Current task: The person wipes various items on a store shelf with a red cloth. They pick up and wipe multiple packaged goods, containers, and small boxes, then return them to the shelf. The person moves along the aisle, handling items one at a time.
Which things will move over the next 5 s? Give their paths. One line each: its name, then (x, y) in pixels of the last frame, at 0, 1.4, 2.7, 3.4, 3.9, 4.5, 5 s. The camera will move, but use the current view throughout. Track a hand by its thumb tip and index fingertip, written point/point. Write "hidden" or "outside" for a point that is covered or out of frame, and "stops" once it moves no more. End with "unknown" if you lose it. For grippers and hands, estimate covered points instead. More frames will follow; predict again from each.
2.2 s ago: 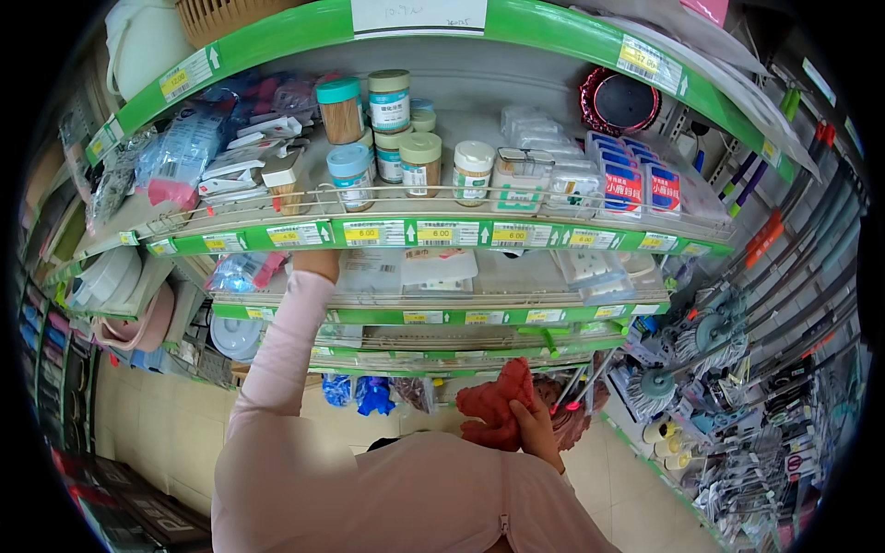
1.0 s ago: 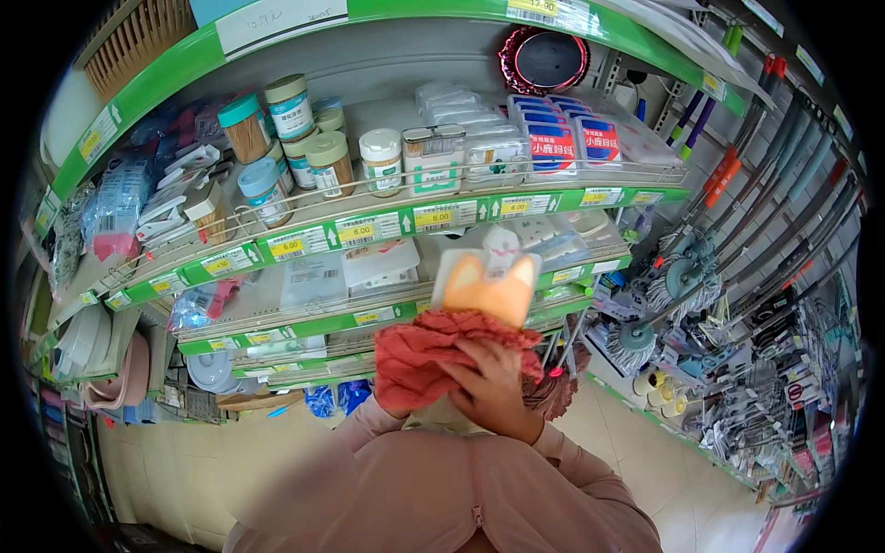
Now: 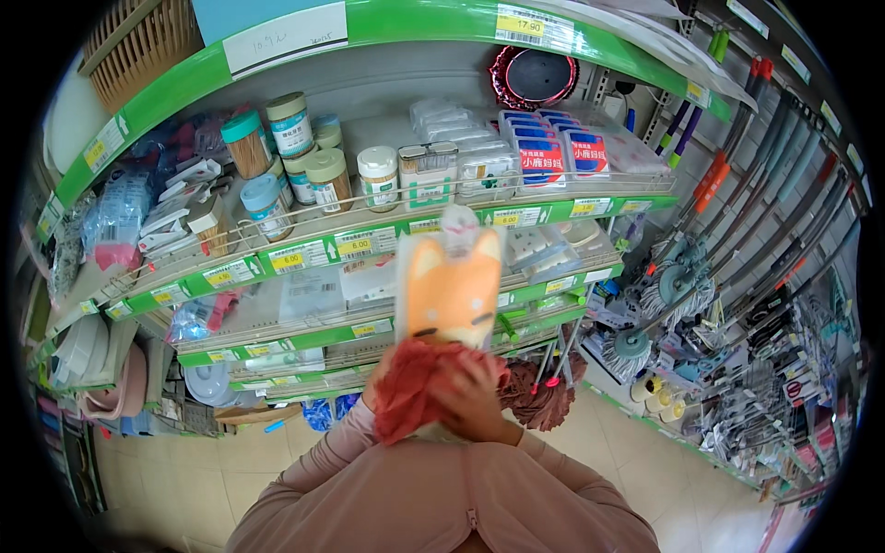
red cloth: (426, 384) (483, 337) (450, 389) (461, 372) (468, 396) (449, 427) (410, 450)
orange cartoon dog package: (449, 304) (442, 377) (304, 287) stops
left hand: (441, 385)/(446, 352) (428, 393)/(437, 383) (287, 282)/(274, 270) (459, 410)/(455, 379) (445, 414)/(444, 392) (420, 415)/(435, 399) (388, 442)/(398, 428)
right hand: (440, 410)/(427, 388) (469, 375)/(490, 338) (465, 410)/(467, 387) (506, 361)/(464, 348) (489, 401)/(478, 380) (480, 414)/(456, 401) (436, 435)/(413, 421)

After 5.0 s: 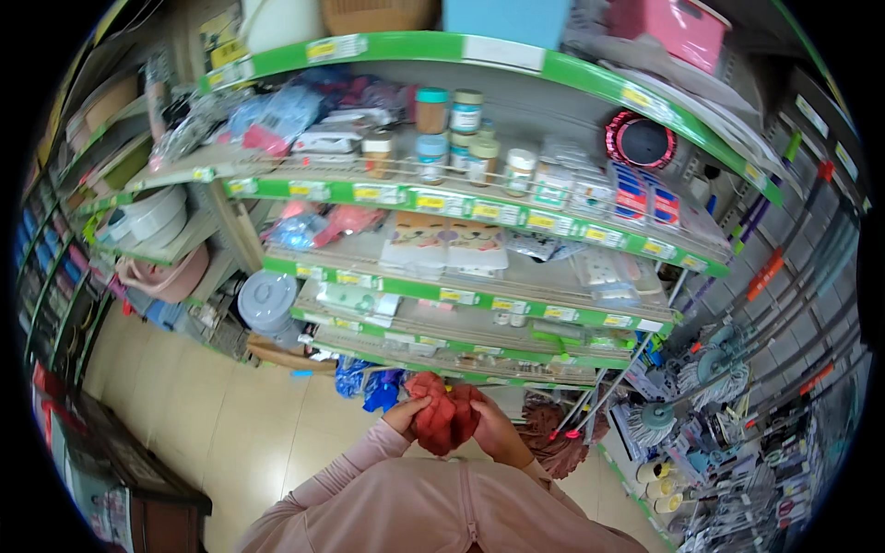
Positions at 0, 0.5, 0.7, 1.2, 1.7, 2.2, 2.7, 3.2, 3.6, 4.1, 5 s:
red cloth: (442, 412) (384, 437) (357, 442) (351, 460) (370, 478) (382, 475) (375, 480) (370, 477) (312, 430) (276, 344) (267, 379)
left hand: (427, 397)/(438, 392) (361, 427)/(371, 421) (348, 440)/(355, 439) (330, 469)/(326, 467) (332, 466)/(337, 478) (349, 471)/(348, 466) (346, 465)/(351, 467) (338, 470)/(350, 468) (289, 400)/(298, 398) (250, 319)/(259, 323) (255, 359)/(258, 364)
right hand: (473, 404)/(457, 387) (413, 429)/(409, 415) (391, 453)/(392, 446) (384, 464)/(386, 462) (388, 452)/(379, 449) (395, 466)/(405, 454) (381, 471)/(402, 463) (377, 470)/(393, 459) (315, 493)/(303, 481) (235, 490)/(228, 482) (269, 513)/(255, 515)

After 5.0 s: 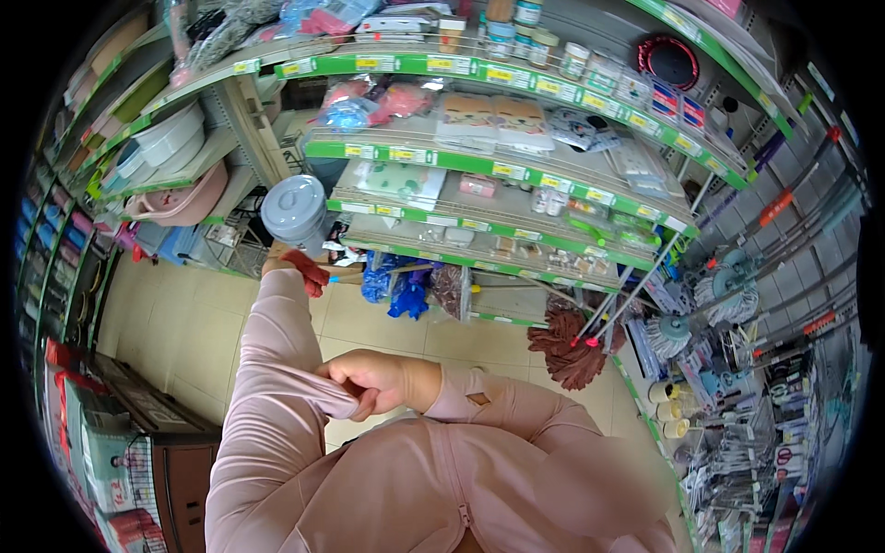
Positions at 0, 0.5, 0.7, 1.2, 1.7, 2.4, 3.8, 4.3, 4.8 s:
red cloth: (307, 270) (337, 216) (428, 282) (553, 317) (554, 330) (522, 283) (429, 356) (424, 359) (500, 328)
left hand: (294, 249)/(297, 255) (316, 230)/(320, 227) (396, 270)/(400, 267) (543, 424)/(537, 413) (541, 433)/(534, 437) (492, 389)/(499, 374) (390, 347)/(399, 339) (405, 344)/(408, 337) (472, 342)/(489, 328)
right hand: (334, 388)/(317, 392) (398, 335)/(376, 327) (459, 304)/(455, 290) (570, 307)/(552, 304) (576, 308)/(571, 309) (542, 269)/(537, 269) (455, 338)/(426, 335) (448, 349)/(424, 344) (504, 321)/(485, 307)

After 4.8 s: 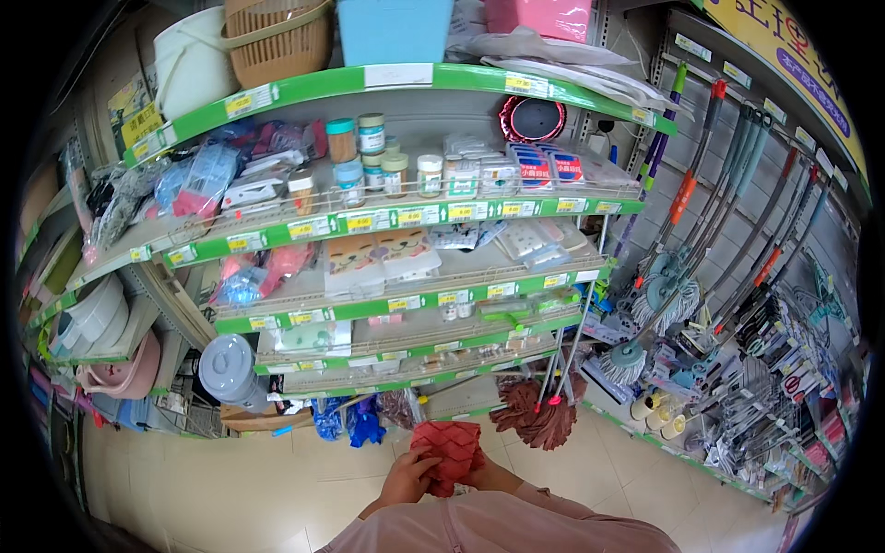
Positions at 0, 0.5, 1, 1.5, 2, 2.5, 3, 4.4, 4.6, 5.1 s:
red cloth: (447, 452) (482, 396) (515, 366) (559, 361) (562, 305) (603, 223) (561, 209) (570, 239) (564, 261) (576, 287)
clear box with green cross label: (498, 178) (498, 178) (498, 178) (491, 177) (503, 166) (505, 216) (549, 242) (581, 248) (565, 249) (508, 143)
left hand: (426, 473)/(436, 457) (457, 414)/(469, 400) (504, 327)/(522, 306) (491, 177)/(490, 162) (497, 170)/(495, 155) (507, 206)/(508, 188) (551, 233)/(545, 211) (600, 275)/(575, 224) (582, 269)/(563, 226) (513, 149)/(504, 127)
right hand: (448, 444)/(427, 436) (491, 384)/(469, 380) (528, 363)/(509, 360) (579, 357)/(562, 343) (588, 303)/(571, 290) (595, 234)/(611, 220) (550, 238)/(565, 213) (571, 260)/(559, 242) (556, 269)/(549, 250) (581, 291)/(586, 270)

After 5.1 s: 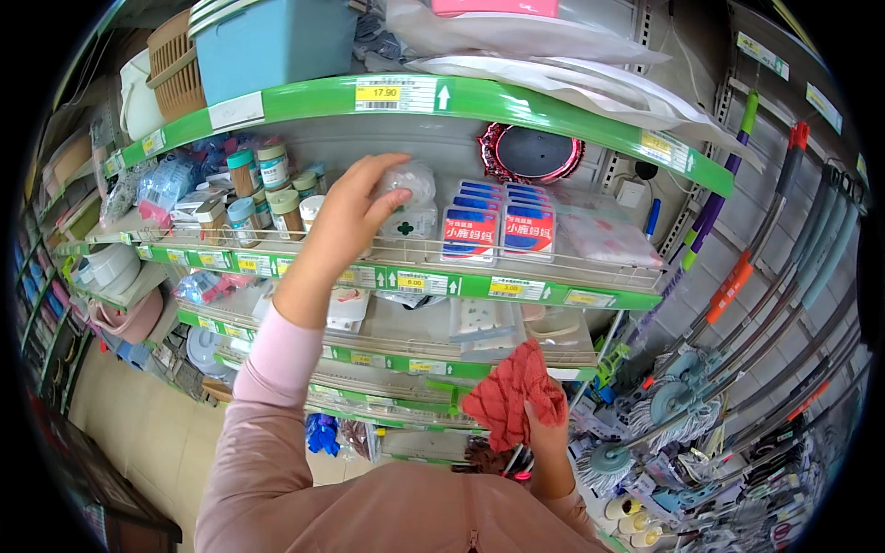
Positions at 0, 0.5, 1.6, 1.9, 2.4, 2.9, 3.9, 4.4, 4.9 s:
red cloth: (514, 395) (538, 408) (577, 390) (502, 379) (562, 364) (530, 355) (550, 373) (521, 398) (531, 415)
clear box with green cross label: (407, 185) (415, 224) (413, 238) stops
red and blue floss pick box: (469, 236) (469, 236) (498, 262) (534, 324) (513, 370) (493, 356) (512, 368) (465, 197) (472, 229)
left hand: (405, 197)/(399, 163) (427, 225)/(437, 209) (489, 282)/(475, 257) (512, 358)/(508, 320) (504, 393)/(509, 355) (505, 388)/(497, 346) (507, 385)/(504, 356) (451, 203)/(455, 172) (470, 216)/(477, 200)
right hand: (520, 402)/(539, 376) (548, 413)/(562, 395) (563, 392)/(582, 375) (478, 395)/(514, 360) (550, 363)/(563, 334) (501, 365)/(535, 326) (551, 370)/(540, 348) (535, 391)/(514, 374) (542, 414)/(540, 390)

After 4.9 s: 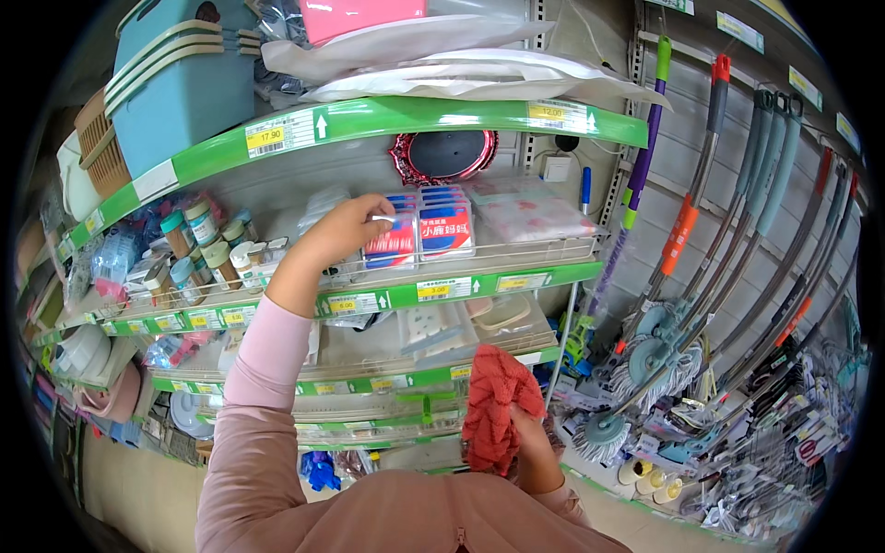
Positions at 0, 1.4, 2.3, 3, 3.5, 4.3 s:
red cloth: (498, 408) (516, 383) (534, 350) (544, 346) (509, 386) (515, 385)
red and blue floss pick box: hidden hidden (493, 369) (492, 355) (505, 368) (456, 193)
left hand: (387, 230)/(392, 211) (498, 373)/(495, 326) (482, 386)/(492, 349) (484, 402)/(470, 367) (487, 390)/(485, 360) (453, 215)/(460, 195)
right hand: (508, 405)/(502, 382) (498, 374)/(519, 348) (534, 345)/(533, 319) (527, 357)/(532, 331) (520, 355)/(499, 333) (526, 387)/(507, 367)

